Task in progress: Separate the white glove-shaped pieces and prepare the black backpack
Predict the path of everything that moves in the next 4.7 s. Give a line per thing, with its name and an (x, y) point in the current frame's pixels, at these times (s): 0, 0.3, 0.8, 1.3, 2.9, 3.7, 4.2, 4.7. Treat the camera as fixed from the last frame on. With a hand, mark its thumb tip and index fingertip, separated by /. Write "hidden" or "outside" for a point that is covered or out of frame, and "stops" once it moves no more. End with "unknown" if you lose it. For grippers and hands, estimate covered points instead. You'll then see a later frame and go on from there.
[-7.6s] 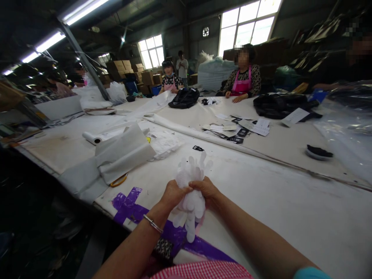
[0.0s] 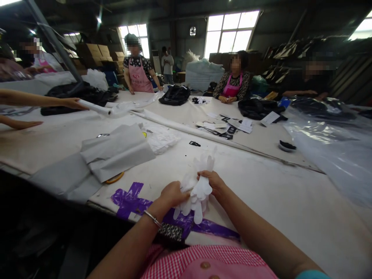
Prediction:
bunch of white glove-shaped pieces: (196, 190) (200, 190) (193, 189) (188, 180) (189, 179) (191, 172) (190, 177) (191, 177)
left hand: (188, 193)/(182, 191) (187, 197)/(185, 194) (188, 179)/(185, 185) (189, 179)/(190, 181) (191, 176)/(189, 173) (189, 178)/(187, 173) (185, 172)/(187, 172) (190, 173)/(190, 174)
right hand: (200, 173)/(201, 172) (201, 176)/(201, 176) (197, 174)/(196, 176) (187, 172)/(186, 172) (191, 171)/(186, 172) unknown

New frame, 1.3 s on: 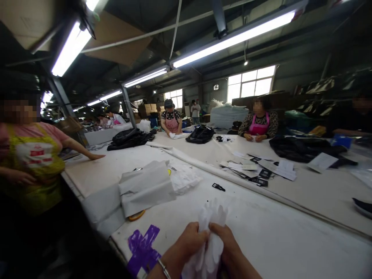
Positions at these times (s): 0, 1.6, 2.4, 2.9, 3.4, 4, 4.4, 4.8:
bunch of white glove-shaped pieces: (209, 236) (210, 235) (212, 225) (212, 232) (213, 232) (213, 233) (213, 233) (212, 237)
left hand: (210, 235)/(211, 238) (212, 230)/(210, 226) (209, 233)/(208, 225) (205, 223)/(207, 224) (211, 226)/(212, 227) (212, 224)/(212, 226) stops

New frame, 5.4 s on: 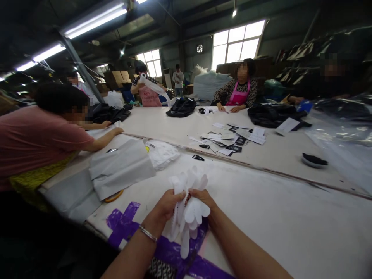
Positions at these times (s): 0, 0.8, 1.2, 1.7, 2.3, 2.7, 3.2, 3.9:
left hand: (188, 194)/(188, 197) (188, 189)/(187, 191) (188, 189)/(188, 193) (189, 188)/(187, 194) (187, 186)/(184, 193) (187, 184)/(184, 190) (187, 185)/(184, 191) (181, 184)/(178, 189)
right hand: (190, 191)/(188, 194) (189, 191)/(188, 189) (190, 191)/(189, 192) (190, 191)/(189, 192) (189, 192)/(187, 190) (188, 192)/(186, 188) stops

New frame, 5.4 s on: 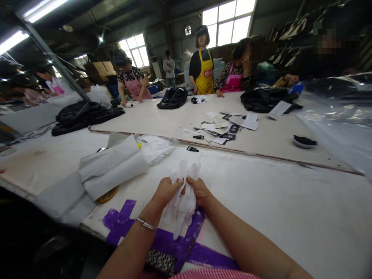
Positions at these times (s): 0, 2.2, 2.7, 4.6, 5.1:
bunch of white glove-shaped pieces: (183, 198) (193, 178) (192, 179) (192, 174) (192, 174)
white plastic bag of white pieces: (155, 149) (150, 147) (131, 149) (153, 161) (158, 161)
left hand: (185, 180)/(183, 189) (145, 136)/(144, 136) (112, 145)/(115, 146) (167, 147)/(166, 148) (163, 142)/(160, 140)

